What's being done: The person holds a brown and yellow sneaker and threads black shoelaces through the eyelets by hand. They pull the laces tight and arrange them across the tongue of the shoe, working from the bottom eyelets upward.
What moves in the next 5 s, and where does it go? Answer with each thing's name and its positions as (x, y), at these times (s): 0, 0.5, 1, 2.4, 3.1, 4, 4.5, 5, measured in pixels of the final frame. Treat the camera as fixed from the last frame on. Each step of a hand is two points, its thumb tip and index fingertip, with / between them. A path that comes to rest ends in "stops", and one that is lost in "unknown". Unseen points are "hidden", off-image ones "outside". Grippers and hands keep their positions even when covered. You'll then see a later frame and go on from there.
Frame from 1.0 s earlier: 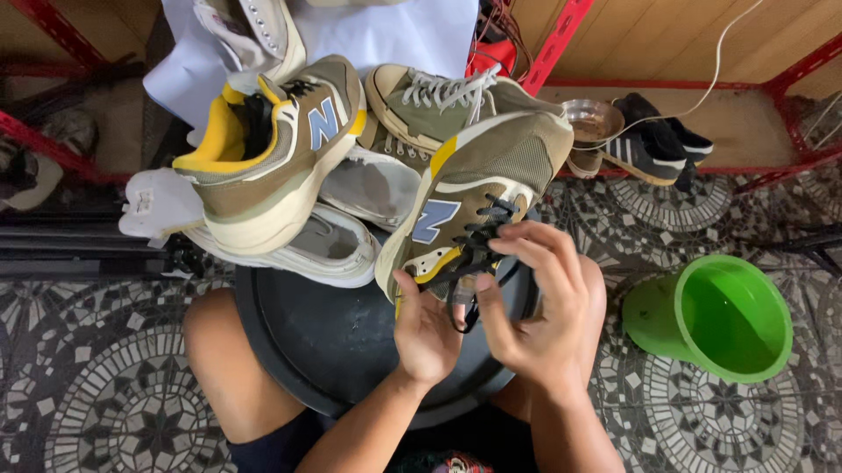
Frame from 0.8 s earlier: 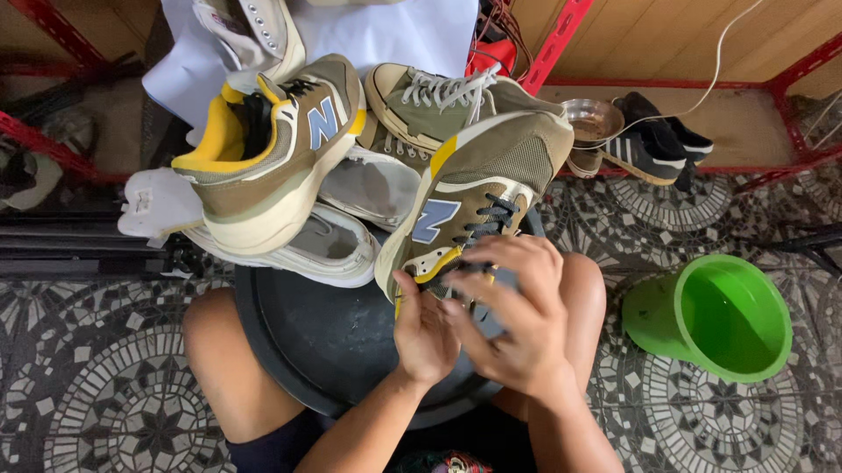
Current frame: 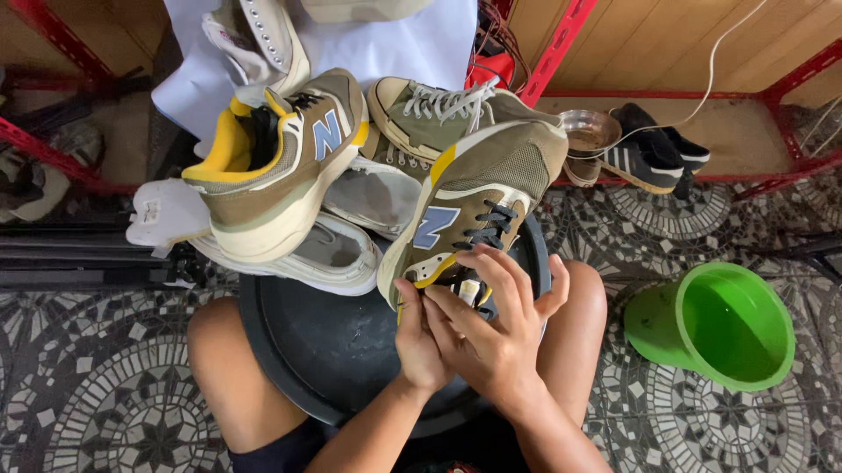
black shoelace: (485, 239) (489, 236) (462, 255) (446, 278) (444, 303) (447, 298) (469, 247) (471, 244)
left hand: (402, 283)/(445, 259) (396, 283)/(450, 261) (422, 276)/(434, 286) (434, 259)/(449, 248) (437, 269)/(454, 265) (432, 266)/(444, 258) (433, 264)/(446, 262) (437, 265)/(454, 265)
right hand: (434, 288)/(430, 294) (444, 291)/(442, 300) (472, 260)/(453, 258) (444, 237)/(429, 238) (425, 242)/(407, 259) (452, 250)/(422, 253) (453, 265)/(446, 278) (433, 268)/(446, 268)

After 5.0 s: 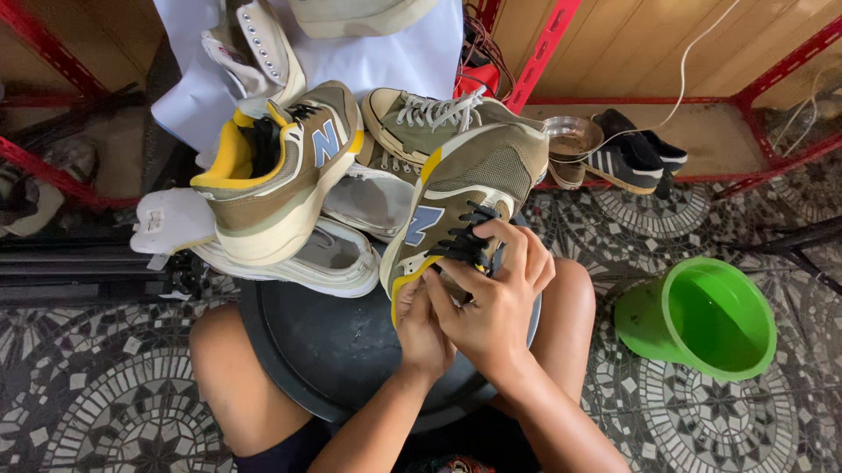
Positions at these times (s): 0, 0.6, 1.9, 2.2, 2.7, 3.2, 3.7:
left hand: (433, 266)/(449, 266) (428, 272)/(440, 287) (423, 277)/(438, 291) (421, 277)/(437, 282) (424, 277)/(436, 298) (431, 276)/(447, 269) (434, 281)/(439, 288)
right hand: (430, 269)/(442, 268) (432, 274)/(436, 274) (447, 296)/(440, 281) (466, 339)/(464, 348) (446, 300)/(439, 292) (451, 292)/(442, 270) (472, 306)/(457, 277)

